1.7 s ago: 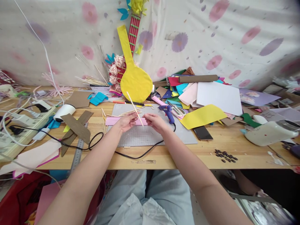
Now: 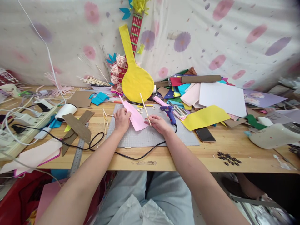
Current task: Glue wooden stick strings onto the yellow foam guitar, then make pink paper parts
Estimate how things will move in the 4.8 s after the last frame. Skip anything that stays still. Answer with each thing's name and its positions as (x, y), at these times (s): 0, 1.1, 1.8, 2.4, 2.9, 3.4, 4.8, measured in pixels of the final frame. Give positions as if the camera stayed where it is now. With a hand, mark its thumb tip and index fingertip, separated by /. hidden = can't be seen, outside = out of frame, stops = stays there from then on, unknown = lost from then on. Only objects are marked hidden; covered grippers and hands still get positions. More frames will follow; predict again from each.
pink paper strip: (134, 115) (134, 121) (132, 131) stops
thin wooden stick: (146, 109) (133, 103) (128, 123) stops
left hand: (128, 116)/(130, 117) (134, 117)/(134, 118) (133, 123)/(134, 122) (133, 123)/(135, 124) (136, 119)/(136, 122) (136, 127)/(136, 125) (137, 126)/(137, 124)
right hand: (148, 118)/(149, 120) (149, 106)/(149, 107) (140, 118)/(140, 119) stops

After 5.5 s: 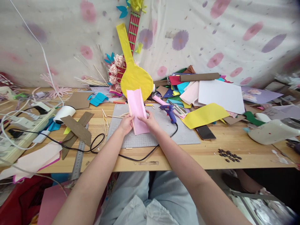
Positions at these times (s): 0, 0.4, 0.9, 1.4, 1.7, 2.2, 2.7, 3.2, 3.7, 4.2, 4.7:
pink paper strip: (138, 111) (133, 106) (122, 103) (129, 111) (129, 112) (127, 110) (127, 110) (128, 112) stops
thin wooden stick: (132, 116) (129, 114) (121, 111) (130, 111) (129, 112) (125, 116) (126, 116) (127, 117) stops
left hand: (135, 115)/(137, 112) (132, 114)/(133, 112) (125, 110)/(125, 105) (132, 116)/(132, 113) (133, 115)/(132, 114) (127, 114)/(125, 113) (126, 114)/(124, 113) (121, 114)/(120, 113) (135, 117)/(134, 116) (133, 115)/(130, 116) (131, 115)/(128, 115)
right hand: (138, 116)/(144, 110) (141, 114)/(143, 111) (136, 121)/(141, 116) (141, 119)/(147, 116) (140, 121)/(146, 117) (142, 123)/(147, 117) (143, 121)/(144, 116) (144, 121)/(144, 118) (144, 121)/(144, 118) (141, 123)/(141, 120) (139, 123)/(140, 120)

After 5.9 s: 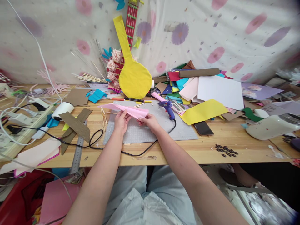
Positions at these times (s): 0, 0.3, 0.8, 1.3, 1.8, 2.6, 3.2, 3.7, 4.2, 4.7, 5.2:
pink paper strip: (127, 111) (128, 111) (130, 107) (132, 108) (130, 108) (130, 111) (131, 107) (128, 104) (129, 104) (129, 106) (123, 110)
left hand: (127, 110)/(126, 110) (125, 110)/(124, 110) (129, 111)/(130, 111) (128, 110)/(127, 111) (119, 111)/(118, 109) (129, 112)/(129, 111) (129, 112)/(130, 112) (129, 112)/(129, 111) (130, 111)/(130, 112) (129, 110)/(128, 112) (123, 109)/(122, 110)
right hand: (138, 119)/(139, 117) (137, 119)/(138, 118) (144, 110)/(140, 110) (144, 110)/(142, 107) (142, 118)/(144, 115) (142, 119)/(142, 115) (152, 107)/(148, 106) (147, 110)/(146, 111) (147, 110)/(146, 110) (147, 109)/(146, 109) (140, 117)/(145, 117)

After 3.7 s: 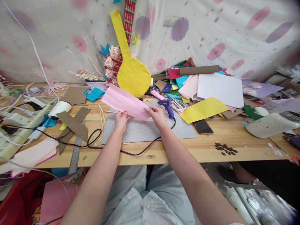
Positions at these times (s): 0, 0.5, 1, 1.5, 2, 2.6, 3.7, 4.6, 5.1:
pink paper strip: (127, 103) (127, 103) (128, 104) (122, 109) (121, 108) (122, 107) (121, 108) (129, 109) (144, 110)
left hand: (128, 111)/(128, 110) (128, 109)/(128, 111) (127, 109)/(127, 111) (121, 107)/(120, 109) (133, 111)/(132, 111) (133, 112)/(132, 111) (132, 112)/(131, 111) (130, 111)/(131, 110) (141, 117)/(142, 113)
right hand: (145, 109)/(144, 110) (146, 108)/(145, 109) (146, 108)/(145, 107) (139, 116)/(143, 116) (137, 114)/(140, 116) (139, 113)/(140, 117) (136, 117)/(138, 118) (144, 109)/(142, 111) (142, 108)/(141, 108)

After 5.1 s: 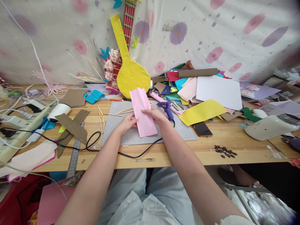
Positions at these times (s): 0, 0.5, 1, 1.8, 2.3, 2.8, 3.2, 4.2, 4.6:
pink paper strip: (143, 112) (143, 111) (143, 112) (118, 103) (116, 104) (116, 104) (116, 104) (139, 116) (140, 114)
left hand: (141, 120)/(141, 115) (140, 119)/(140, 117) (139, 118)/(138, 118) (123, 111)/(120, 113) (121, 110)/(119, 112) (122, 110)/(120, 113) (122, 110)/(119, 113) (136, 121)/(136, 119) (137, 121)/(137, 118)
right hand: (141, 110)/(141, 110) (141, 109)/(142, 108) (142, 110)/(142, 108) (134, 120)/(135, 115) (131, 121)/(136, 113) (133, 118)/(139, 111) (131, 119)/(137, 111) (138, 108)/(139, 106) (136, 108)/(139, 106)

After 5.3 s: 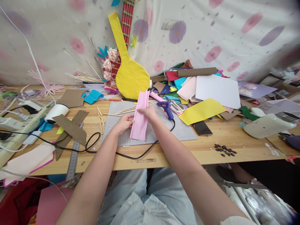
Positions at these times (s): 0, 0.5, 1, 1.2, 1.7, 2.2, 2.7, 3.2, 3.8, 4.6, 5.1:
pink paper strip: (140, 116) (139, 113) (122, 105) (108, 103) (91, 105) (96, 104) (106, 103) (105, 104) (106, 107) (112, 107) (113, 108)
white-handled scissors: (175, 106) (175, 106) (175, 106) (175, 106) (175, 106) (175, 106) (175, 106) (173, 90) (142, 119) (138, 120) (139, 120)
left hand: (138, 121)/(138, 118) (136, 120)/(137, 118) (123, 114)/(123, 111) (113, 111)/(111, 111) (103, 113)/(100, 111) (106, 112)/(104, 111) (113, 111)/(111, 111) (113, 112)/(111, 112) (112, 113)/(110, 111) (116, 113)/(114, 112) (117, 113)/(115, 112)
right hand: (138, 110)/(141, 106) (138, 108)/(140, 106) (136, 104)/(137, 104) (134, 110)/(135, 110) (140, 104)/(140, 105) (171, 99)/(174, 98) (173, 107)/(178, 106) (173, 92)/(173, 96) (141, 124)/(146, 125) (136, 124)/(142, 126) (138, 125)/(144, 126)

